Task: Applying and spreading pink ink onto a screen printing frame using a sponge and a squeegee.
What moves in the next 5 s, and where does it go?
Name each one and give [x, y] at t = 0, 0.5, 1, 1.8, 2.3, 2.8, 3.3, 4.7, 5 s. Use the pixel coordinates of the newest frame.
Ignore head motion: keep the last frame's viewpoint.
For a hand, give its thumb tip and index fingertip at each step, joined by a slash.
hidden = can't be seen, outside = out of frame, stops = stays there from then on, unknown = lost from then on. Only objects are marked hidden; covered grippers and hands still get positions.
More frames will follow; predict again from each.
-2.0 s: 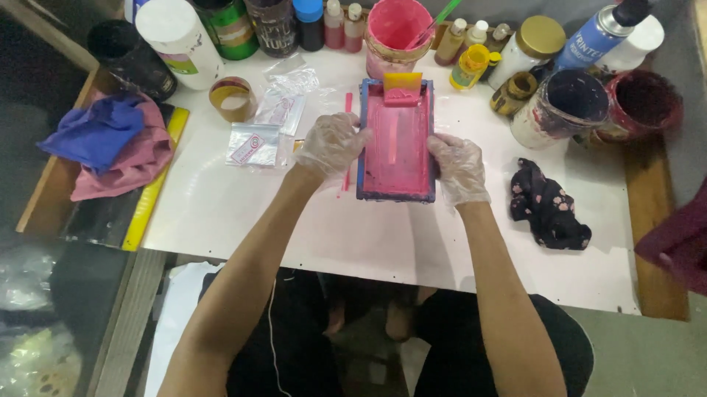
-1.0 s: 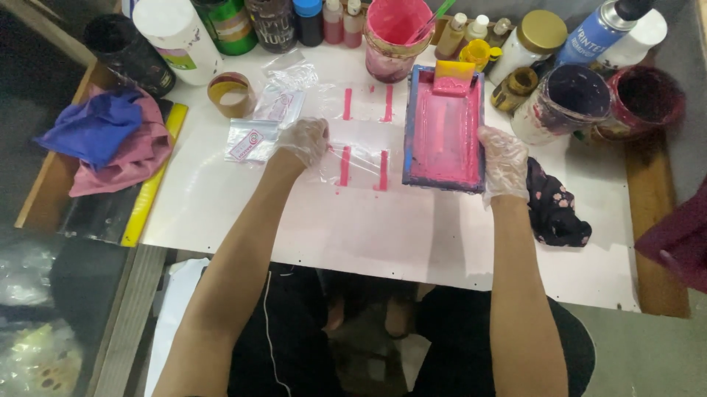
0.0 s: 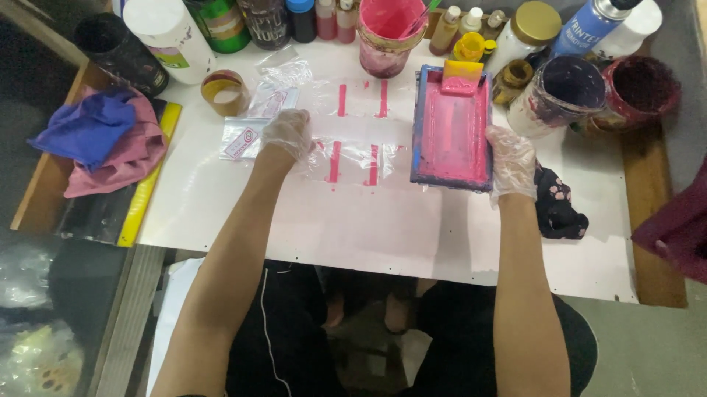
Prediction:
blue screen printing frame with pink mesh: [452, 129] [427, 147] [424, 145] [418, 152] [422, 161] [425, 161] [473, 120] [428, 177] [430, 176]
small yellow squeegee: [462, 76] [462, 76] [462, 76] [462, 76] [459, 109] [456, 128] [533, 80] [479, 136] [481, 136]
clear plastic sheet with pink stripes: [352, 164] [378, 159] stops
left hand: [312, 143]/[309, 125] [313, 118]/[314, 110] [397, 124]/[386, 116] [389, 152]/[387, 124] [397, 162]/[395, 145] [394, 159]/[392, 156] [431, 96]/[435, 88] [383, 164]/[393, 153] [406, 174]/[407, 153]
right hand: [474, 128]/[477, 128] [448, 140]/[452, 140] [447, 141]/[449, 139] [470, 110]/[473, 94] [447, 105]/[446, 94] [445, 114]/[445, 114] [523, 70]/[516, 69] [468, 139]/[461, 136] [470, 138]/[462, 135]

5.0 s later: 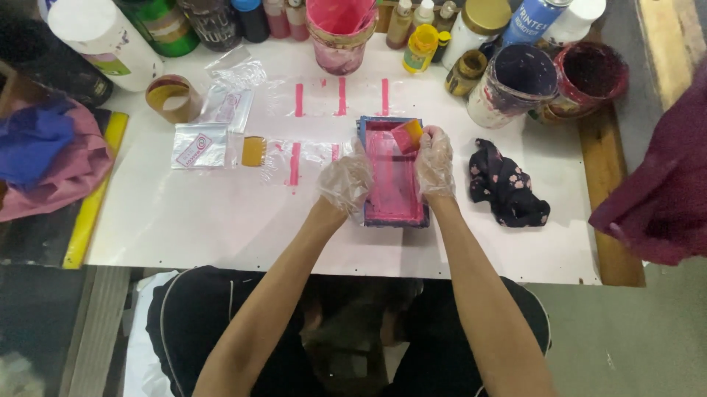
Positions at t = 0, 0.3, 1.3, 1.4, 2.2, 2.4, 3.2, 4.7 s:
left hand: [371, 172]/[371, 151] [350, 160]/[360, 145] [352, 155]/[349, 139] [359, 155]/[349, 140] [383, 205]/[350, 179] [385, 207]/[365, 178] [372, 202]/[351, 177] [385, 217]/[351, 181]

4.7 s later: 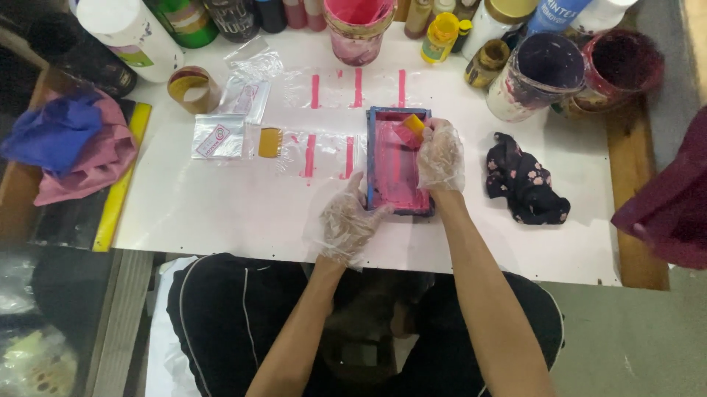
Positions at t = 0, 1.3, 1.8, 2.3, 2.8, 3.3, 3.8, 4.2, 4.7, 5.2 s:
small yellow squeegee: [410, 129] [404, 126] [402, 124] [399, 127] [396, 142] [399, 177] [396, 134] [393, 158] [396, 136] [389, 152]
left hand: [394, 209]/[361, 174] [374, 172]/[370, 142] [373, 173]/[369, 142] [372, 173]/[369, 145] [379, 177]/[375, 144] [374, 174]/[371, 143] stops
right hand: [430, 135]/[426, 135] [428, 119]/[426, 116] [426, 106]/[423, 104] [418, 106]/[417, 105] [412, 122]/[411, 121] [422, 146]/[421, 144] [402, 122]/[403, 120] [401, 149]/[402, 146] [397, 131]/[400, 128] [382, 148]/[386, 145]

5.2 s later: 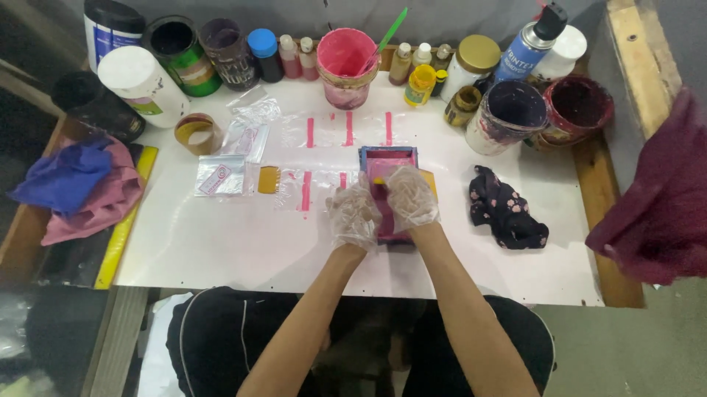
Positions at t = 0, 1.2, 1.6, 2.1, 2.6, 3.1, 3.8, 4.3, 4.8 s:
small yellow squeegee: [380, 183] [381, 185] [386, 197] [380, 170] [389, 212] [388, 195] [383, 185] [388, 218] [383, 164]
right hand: [373, 179]/[376, 177] [371, 196]/[376, 192] [378, 211]/[383, 207] [369, 190]/[375, 187] [389, 221]/[394, 215] [387, 200]/[396, 195] [378, 206]/[383, 202] [391, 218]/[392, 215] [381, 183]/[383, 178]

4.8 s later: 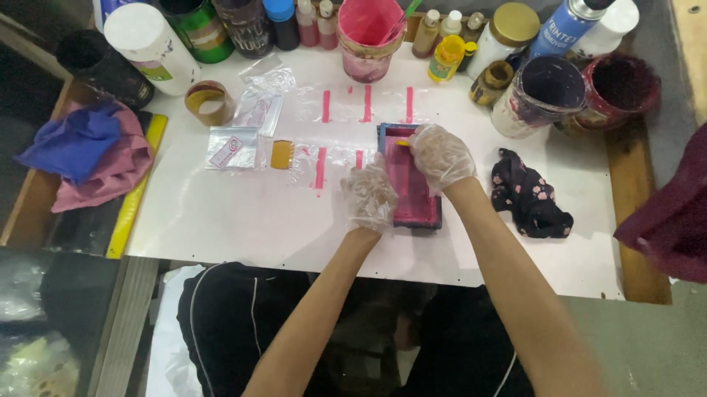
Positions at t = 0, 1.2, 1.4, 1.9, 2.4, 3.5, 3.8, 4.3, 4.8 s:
small yellow squeegee: [403, 144] [400, 147] [397, 157] [406, 141] [404, 172] [416, 136] [411, 128] [413, 128] [417, 128]
left hand: [385, 184]/[380, 158] [384, 185]/[379, 159] [387, 184]/[380, 156] [386, 184]/[381, 158] [388, 186]/[380, 159] [393, 185]/[383, 163] [404, 183]/[388, 162] [376, 195]/[379, 162] [390, 182]/[393, 152]
right hand: [400, 164]/[401, 159] [398, 164]/[395, 152] [393, 174]/[389, 164] [403, 161]/[399, 152] [405, 191]/[400, 184] [411, 132]/[410, 137] [407, 115]/[405, 117] [424, 116]/[422, 110] [472, 125]/[458, 145]

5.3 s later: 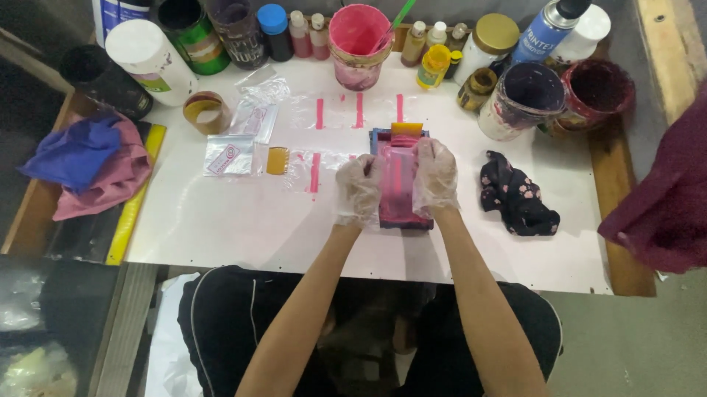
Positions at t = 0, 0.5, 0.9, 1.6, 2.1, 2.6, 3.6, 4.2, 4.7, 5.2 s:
blue screen printing frame with pink mesh: [401, 179] [400, 179] [400, 178] [441, 150] [429, 158] [371, 221] [368, 240] stops
left hand: [379, 156]/[383, 169] [333, 178]/[342, 158] [322, 190]/[335, 151] [321, 193]/[335, 157] [316, 171]/[322, 144] [320, 136]/[323, 126] [300, 144]/[308, 133] [343, 125]/[341, 145] [341, 164]/[338, 152] [333, 154]/[337, 157]
right hand: [425, 142]/[418, 151] [427, 170]/[426, 173] [419, 168]/[418, 165] [452, 154]/[453, 148] [442, 153]/[443, 145] [373, 196]/[364, 187] [386, 180]/[380, 178] [407, 111]/[399, 140] [396, 146]/[390, 139] [404, 156]/[402, 157]

